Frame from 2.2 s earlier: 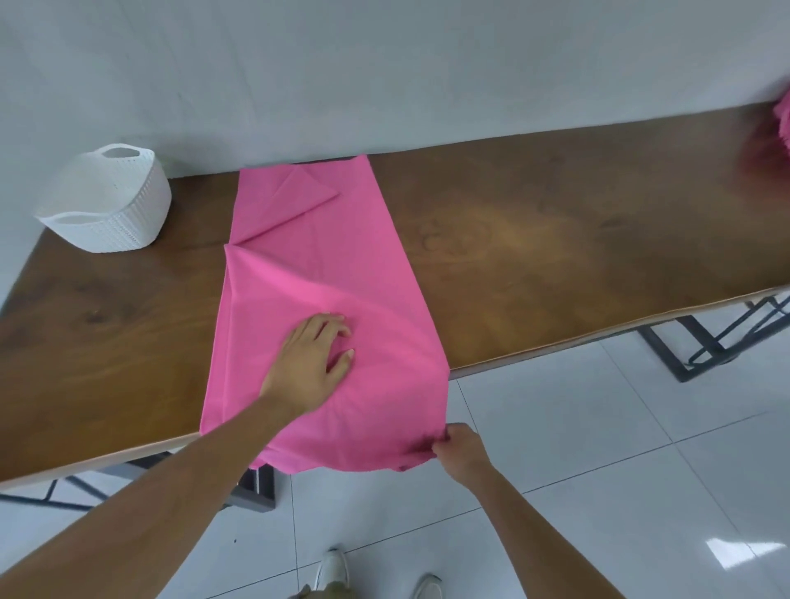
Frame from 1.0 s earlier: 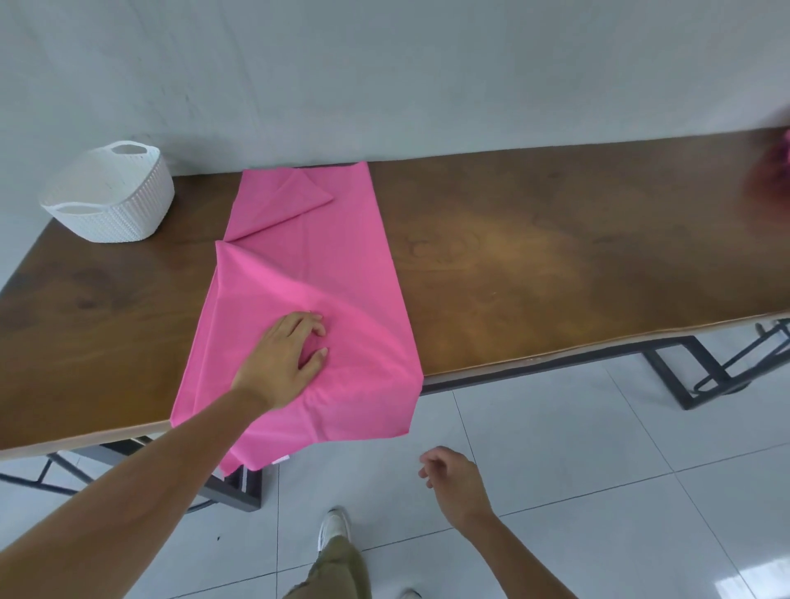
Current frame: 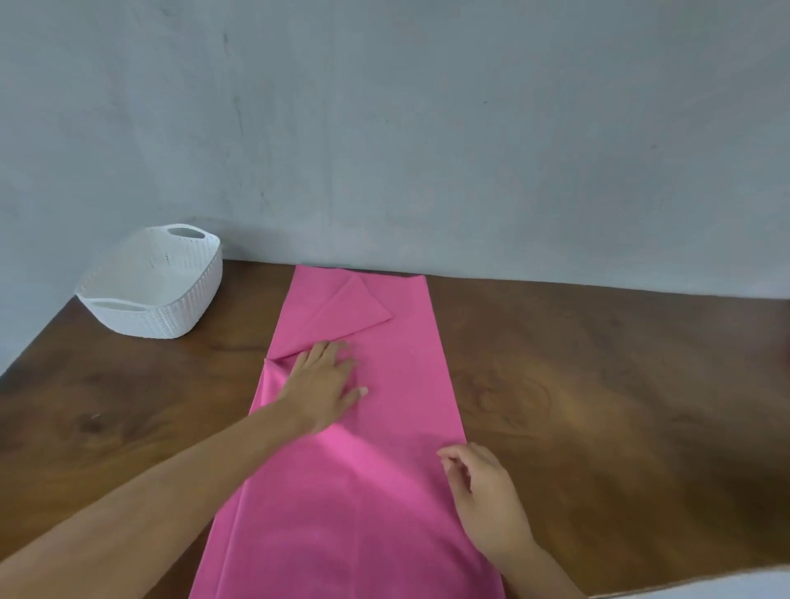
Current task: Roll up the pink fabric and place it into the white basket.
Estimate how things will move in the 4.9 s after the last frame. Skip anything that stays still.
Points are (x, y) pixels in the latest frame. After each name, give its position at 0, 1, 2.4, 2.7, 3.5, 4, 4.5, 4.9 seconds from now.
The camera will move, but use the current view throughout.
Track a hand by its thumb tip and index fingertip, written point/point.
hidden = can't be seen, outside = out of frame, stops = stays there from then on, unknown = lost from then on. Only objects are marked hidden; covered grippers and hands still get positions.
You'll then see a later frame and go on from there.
long folded pink fabric: (358, 451) (357, 401) (360, 404) (358, 398) (355, 430) (362, 480) (422, 561) outside
left hand: (366, 386)/(353, 364) (363, 328)/(350, 313) (308, 268)/(296, 273) (306, 259)/(301, 262) (288, 305)/(284, 315) (283, 375)/(277, 386) (316, 514)/(310, 529) outside
right hand: (448, 467)/(433, 460) (425, 321)/(425, 299) (422, 299)/(422, 295) (432, 288)/(434, 295) (462, 327)/(460, 323) (459, 405)/(455, 402) (531, 512)/(524, 510) outside

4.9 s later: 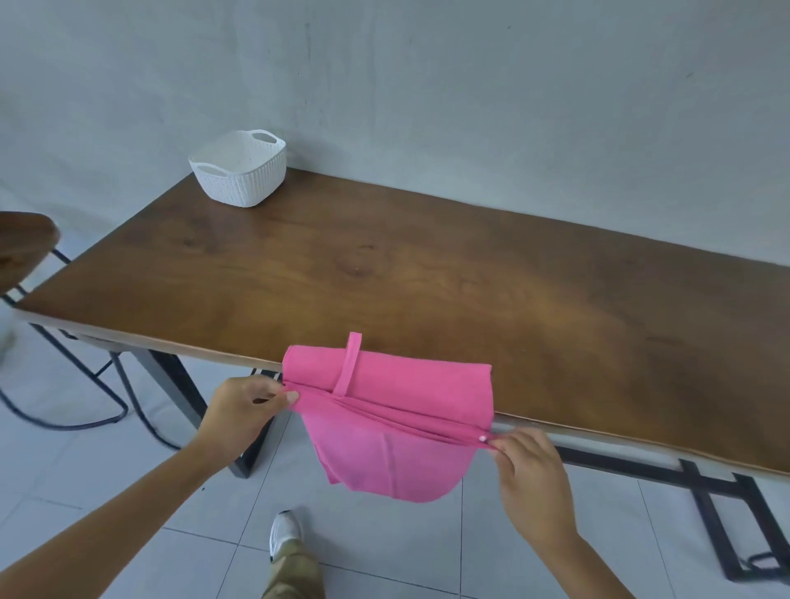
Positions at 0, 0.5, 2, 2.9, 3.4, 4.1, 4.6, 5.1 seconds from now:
long folded pink fabric: (389, 426) (378, 470) (417, 397) (422, 368) (432, 324) (435, 303) (434, 323) (434, 323)
left hand: (297, 395)/(291, 406) (303, 384)/(301, 399) (347, 302)/(343, 305) (379, 229)/(369, 234) (394, 203)/(383, 211) (403, 185)/(378, 200) (431, 224)/(415, 213) (452, 245)/(443, 228)
right hand: (500, 448)/(487, 448) (526, 437)/(526, 447) (498, 342)/(503, 345) (498, 260)/(505, 267) (502, 227)/(510, 233) (506, 208)/(525, 220) (490, 224)/(505, 218) (489, 254)/(506, 242)

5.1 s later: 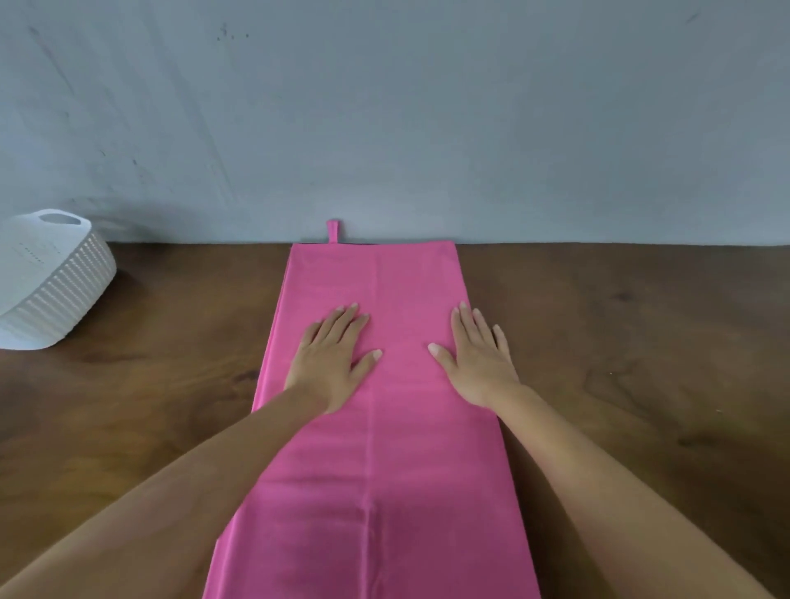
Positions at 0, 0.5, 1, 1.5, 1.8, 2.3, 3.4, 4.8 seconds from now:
long folded pink fabric: (374, 426) (374, 426) (374, 426) (374, 426) (378, 439) (380, 455) (346, 569) (307, 471)
left hand: (377, 347)/(363, 310) (374, 347)/(361, 312) (374, 356)/(365, 331) (443, 364)/(445, 362) (479, 380)/(491, 376) (469, 366)/(459, 366) (334, 322)/(334, 321) (270, 539)/(302, 454)
right hand: (435, 343)/(458, 309) (452, 483)/(491, 420) outside/(534, 593) outside outside outside outside outside

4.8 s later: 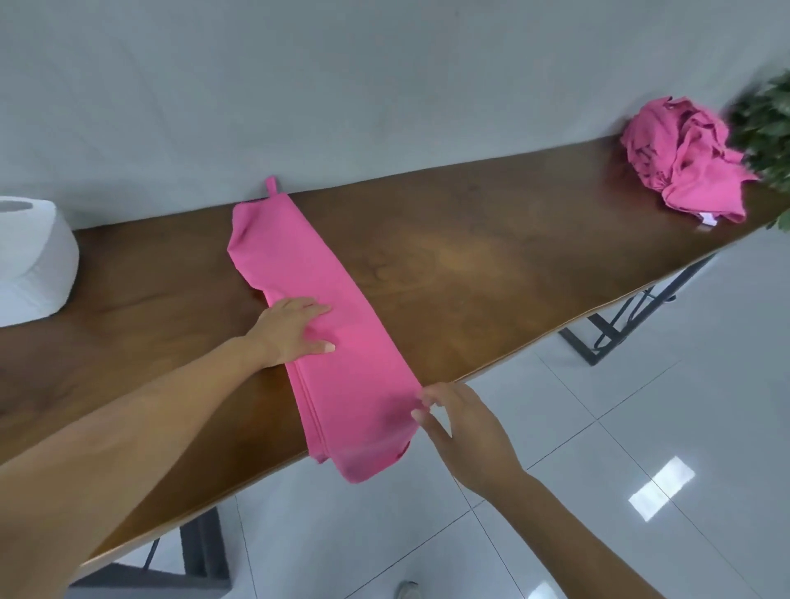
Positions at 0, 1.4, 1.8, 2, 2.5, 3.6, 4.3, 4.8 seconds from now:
long folded pink fabric: (327, 331) (328, 356) (333, 364) (337, 361) (346, 359) (324, 340) (304, 313) (294, 296)
left hand: (332, 348)/(327, 305) (364, 352)/(331, 334) (365, 353)/(334, 335) (366, 353)/(335, 335) (366, 353)/(336, 336) (268, 271)/(246, 263) (216, 218)/(219, 242) (247, 219)/(242, 238)
right hand: (417, 408)/(416, 397) (430, 476)/(421, 484) (452, 507)/(433, 497) (455, 519)/(436, 497) (467, 496)/(456, 479) (381, 306)/(367, 300) (324, 257)/(313, 250) (294, 212)/(262, 204)

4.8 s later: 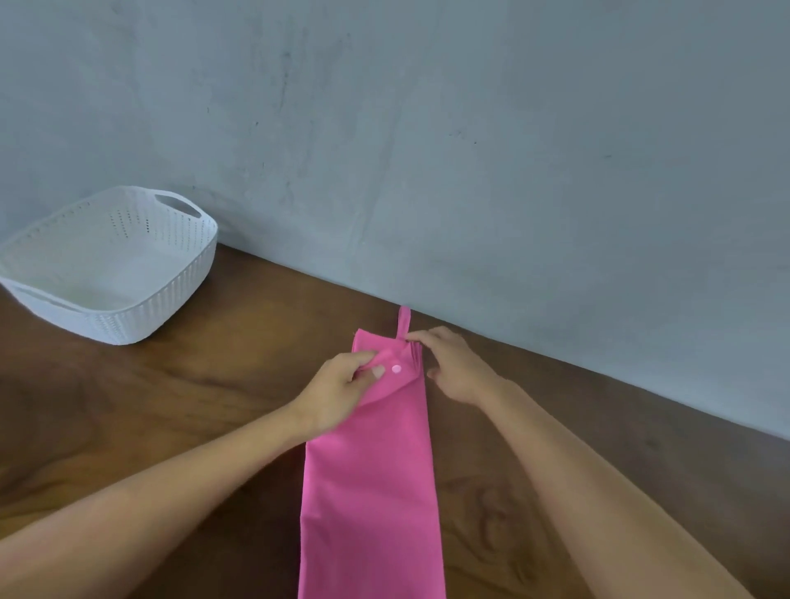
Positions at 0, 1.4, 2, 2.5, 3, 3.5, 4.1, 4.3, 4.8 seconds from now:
long folded pink fabric: (370, 500) (380, 591) outside outside outside outside outside outside outside
left hand: (383, 367)/(362, 388) (395, 411)/(383, 413) outside/(359, 594) outside outside outside outside outside outside
right hand: (435, 371)/(407, 337) (461, 445)/(459, 438) outside outside outside outside outside outside outside

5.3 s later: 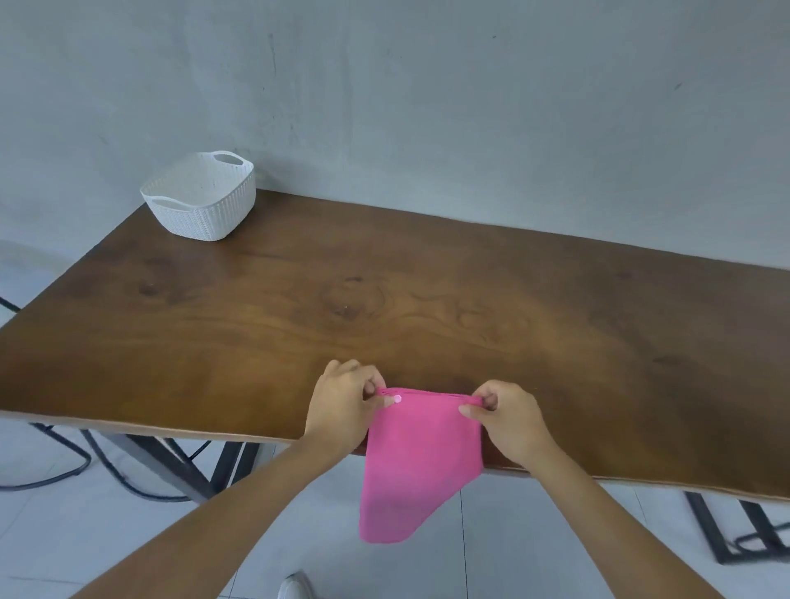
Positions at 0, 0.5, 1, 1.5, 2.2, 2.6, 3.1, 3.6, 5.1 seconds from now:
long folded pink fabric: (420, 463) (427, 444) (435, 406) (433, 353) (429, 315) (426, 329) (437, 345) (437, 345) (464, 349)
left hand: (399, 398)/(381, 398) (401, 337)/(381, 340) (411, 287)/(390, 293) (421, 240)/(402, 247) (423, 210)/(397, 219) (437, 246)/(429, 229) (449, 266)/(447, 244) (458, 275)/(446, 248) (462, 291)/(453, 268)
right hand: (461, 410)/(472, 412) (451, 356)/(462, 355) (455, 296)/(467, 299) (458, 248)/(468, 256) (456, 218)/(474, 226) (459, 224)/(471, 226) (465, 283)/(470, 265) (477, 367)/(492, 340) (587, 403)/(620, 441)

